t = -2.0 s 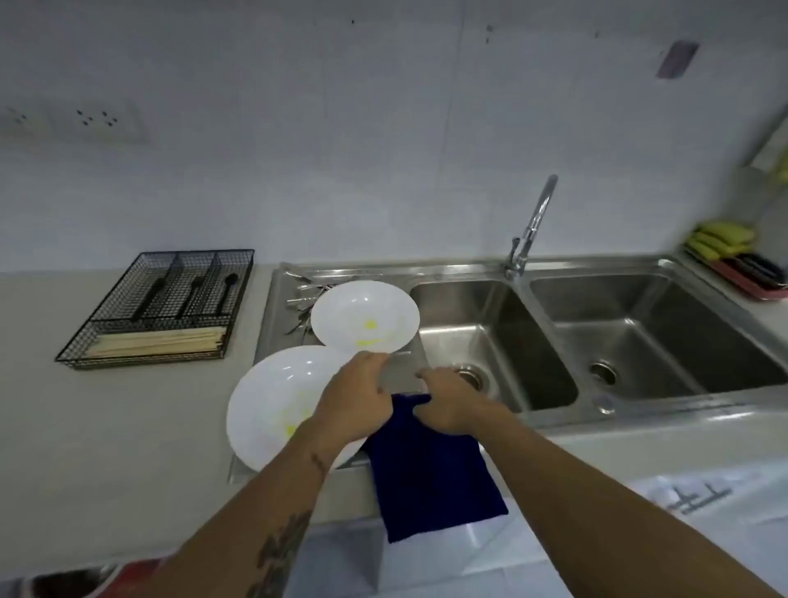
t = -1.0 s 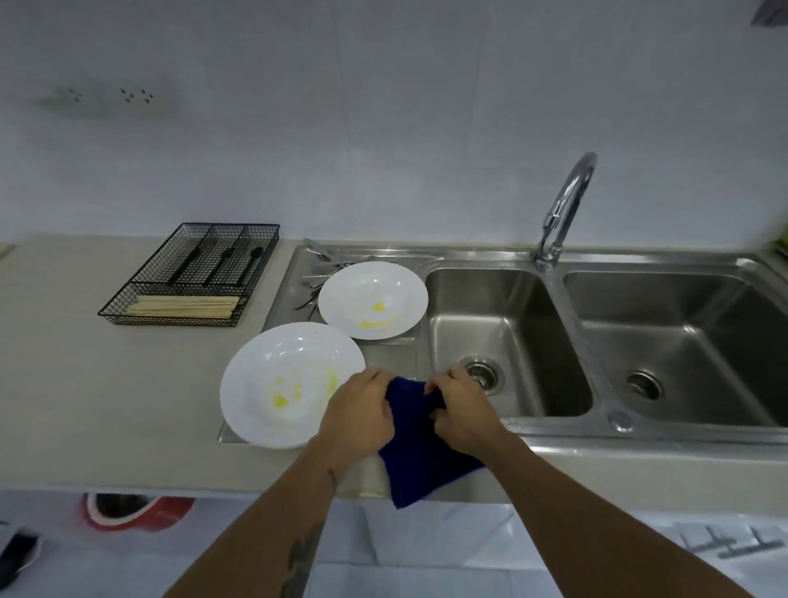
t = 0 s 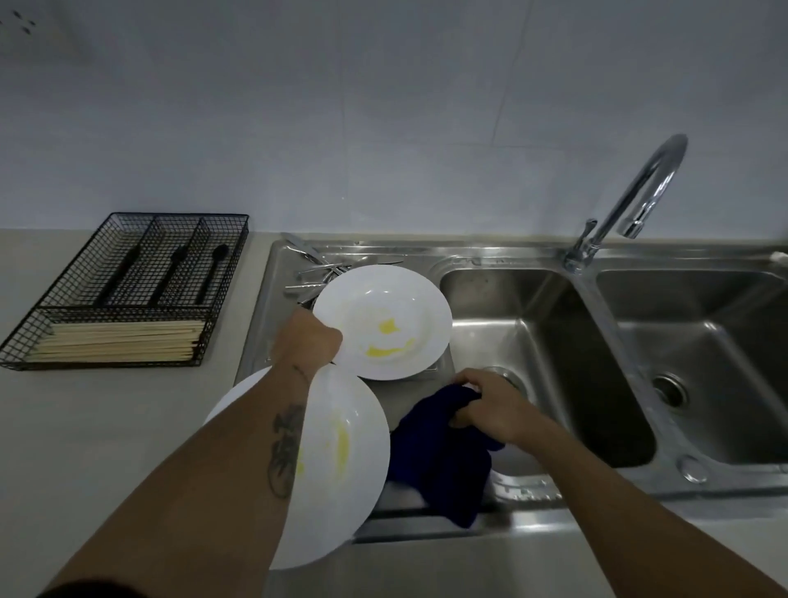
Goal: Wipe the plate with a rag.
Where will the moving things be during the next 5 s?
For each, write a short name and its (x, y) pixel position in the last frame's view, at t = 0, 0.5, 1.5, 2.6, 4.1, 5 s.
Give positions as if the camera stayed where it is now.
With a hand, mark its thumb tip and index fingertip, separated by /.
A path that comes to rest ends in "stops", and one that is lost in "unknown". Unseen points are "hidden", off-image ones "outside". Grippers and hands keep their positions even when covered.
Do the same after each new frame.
dark blue rag: (441, 451) (474, 419) (431, 305) (497, 279) (384, 272) (426, 234)
white plate: (382, 322) (389, 305) (432, 281) (462, 301) (417, 281) (398, 258)
left hand: (327, 338)/(322, 333) (325, 305)/(336, 308) (350, 268)/(385, 275) (338, 254)/(394, 266) (292, 262)/(298, 195) (273, 235)/(276, 166)
right hand: (453, 426)/(444, 395) (484, 390)/(493, 400) (410, 339)/(412, 280) (480, 326)/(466, 255) (377, 330)/(362, 256) (428, 296)/(419, 223)

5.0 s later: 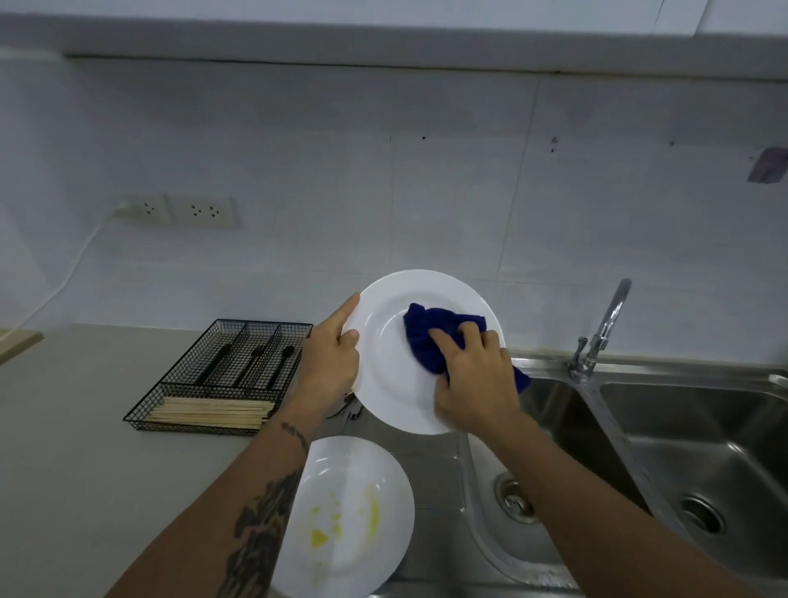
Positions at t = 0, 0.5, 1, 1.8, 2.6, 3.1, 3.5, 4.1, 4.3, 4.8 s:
dark blue rag: (441, 335) (409, 359) (395, 368) (416, 309) (460, 301) (463, 344) (461, 284) (470, 349) (478, 352) (456, 293)
white plate: (424, 351) (425, 354) (421, 352) (425, 389) (411, 336) (410, 319) (407, 348) (401, 347) (405, 345) (413, 342)
left hand: (348, 333)/(354, 294) (347, 329)/(356, 291) (346, 323)/(361, 285) (356, 334)/(375, 303) (344, 306)/(352, 310) (366, 312)/(361, 292) (398, 312)/(429, 300) (376, 283)/(401, 266) (361, 288)/(384, 267) (373, 276)/(397, 255)
right hand: (443, 378)/(438, 330) (429, 396)/(413, 356) (410, 410)/(391, 367) (428, 362)/(418, 305) (457, 332)/(465, 293) (471, 367)/(465, 324) (464, 308)/(471, 262) (465, 317)/(465, 297) (476, 312)/(477, 302) (464, 300)/(465, 248)

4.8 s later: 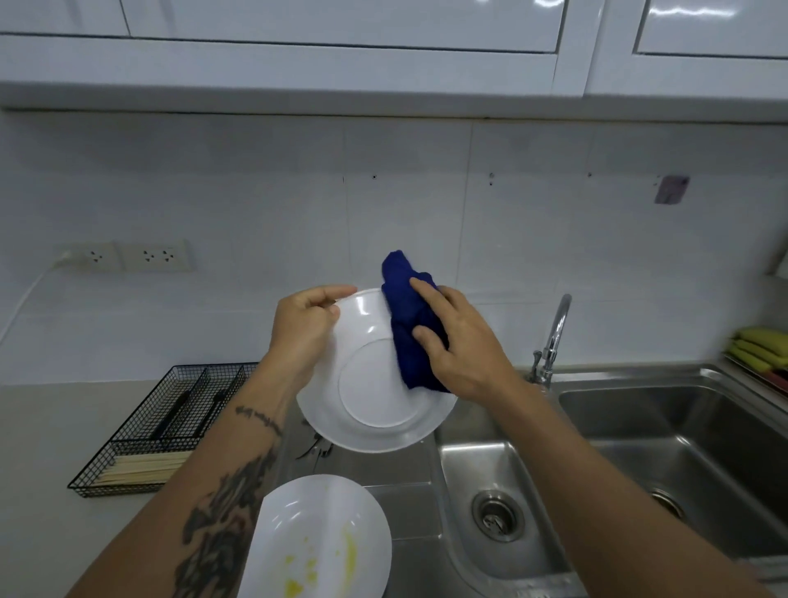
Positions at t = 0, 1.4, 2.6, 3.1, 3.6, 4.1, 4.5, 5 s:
dark blue rag: (412, 321) (416, 295) (442, 277) (427, 344) (433, 276) (438, 318) (455, 366) (450, 385)
white plate: (376, 371) (394, 357) (429, 330) (403, 301) (414, 351) (396, 360) (394, 339) (394, 331)
left hand: (332, 311)/(354, 289) (343, 288)/(362, 295) (359, 311)/(374, 299) (324, 313)/(328, 297) (354, 301)/(371, 293) (345, 315)/(362, 311) (359, 314)/(375, 313) (370, 369)/(388, 364)
right hand: (419, 327)/(417, 278) (410, 332)/(412, 270) (431, 317)/(435, 263) (448, 387)/(416, 345) (443, 303)/(430, 263) (447, 340)/(440, 295) (470, 340)/(465, 307) (437, 363)/(444, 348)

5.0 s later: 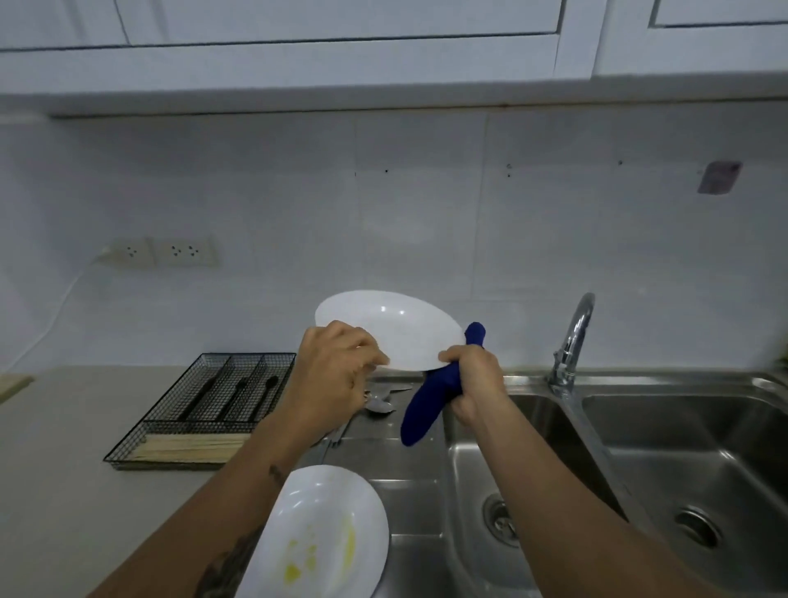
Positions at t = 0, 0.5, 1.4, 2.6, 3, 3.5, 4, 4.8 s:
dark blue rag: (438, 387) (443, 388) (402, 539) (350, 579) (350, 579) (350, 579) (350, 579) (397, 554)
white plate: (392, 329) (367, 341) (318, 441) (264, 473) (125, 523) (117, 571) (109, 573) (92, 577)
left hand: (365, 366)/(382, 362) (300, 359)/(298, 319) (229, 474)/(236, 431) (171, 507)/(178, 464) (0, 588)/(5, 548) outside outside/(14, 543) (245, 547)/(237, 532)
right hand: (436, 363)/(447, 347) (426, 368)/(445, 332) (403, 510)/(416, 465) (325, 467)/(314, 467) (193, 520)/(170, 507) (172, 580)/(166, 586) (181, 569)/(175, 557) (401, 587)/(420, 523)

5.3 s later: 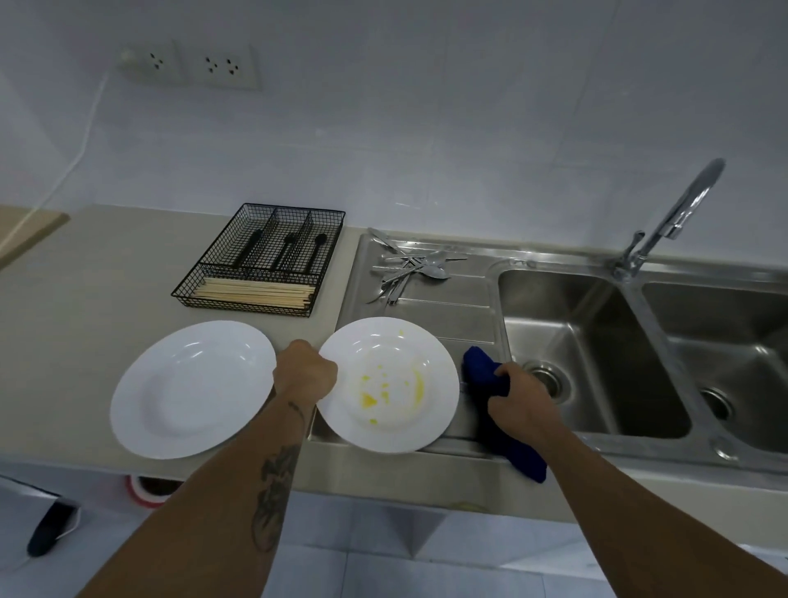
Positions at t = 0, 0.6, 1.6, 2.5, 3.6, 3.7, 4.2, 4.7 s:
dark blue rag: (490, 407) (474, 409) (493, 354) (424, 333) (456, 276) (430, 274) (425, 290) (430, 270)
white plate: (387, 383) (384, 374) (430, 354) (448, 353) (447, 340) (459, 335) (456, 322) (468, 316)
left hand: (325, 368)/(318, 368) (321, 342)/(319, 344) (362, 319)/(374, 310) (368, 304)/(383, 275) (370, 280)/(389, 255) (380, 269)/(402, 245) (379, 251)/(405, 230) (385, 248)/(410, 228)
right hand: (497, 406)/(496, 373) (479, 403)/(483, 369) (491, 372)/(497, 337) (423, 389)/(407, 330) (474, 309)/(474, 260) (446, 320)/(439, 262) (424, 346)/(413, 276) (436, 315)/(430, 250)

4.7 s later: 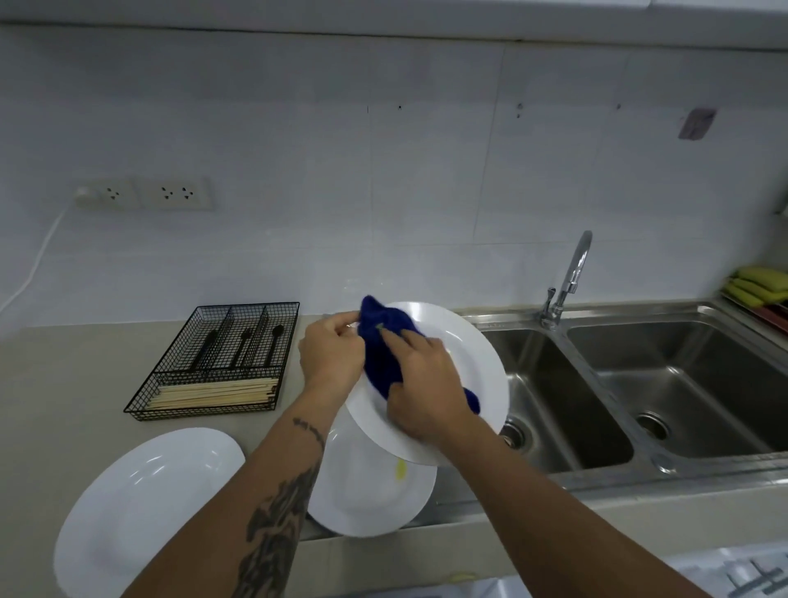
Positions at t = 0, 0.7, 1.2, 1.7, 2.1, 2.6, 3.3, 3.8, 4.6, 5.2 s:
dark blue rag: (387, 349) (372, 381) (425, 306) (445, 330) (374, 367) (450, 322) (431, 324) (442, 292) (429, 296) (440, 288)
white plate: (425, 382) (408, 368) (431, 380) (378, 348) (403, 360) (387, 371) (385, 309) (408, 332) (388, 345) (377, 294)
left hand: (345, 334)/(364, 314) (319, 331)/(335, 309) (355, 310)/(377, 293) (306, 298)/(322, 282) (327, 308)/(347, 292) (327, 306)/(352, 300) (340, 309)/(336, 298) (368, 299)/(395, 261) (343, 289)/(369, 261) (295, 288)/(297, 250)
right hand: (398, 386)/(384, 330) (372, 423)/(350, 373) (436, 336)/(420, 301) (456, 346)/(452, 316) (391, 399)/(372, 367) (443, 327)/(444, 286) (445, 349)/(438, 316) (442, 306)/(456, 276) (446, 315)/(442, 260) (434, 327)/(457, 269)

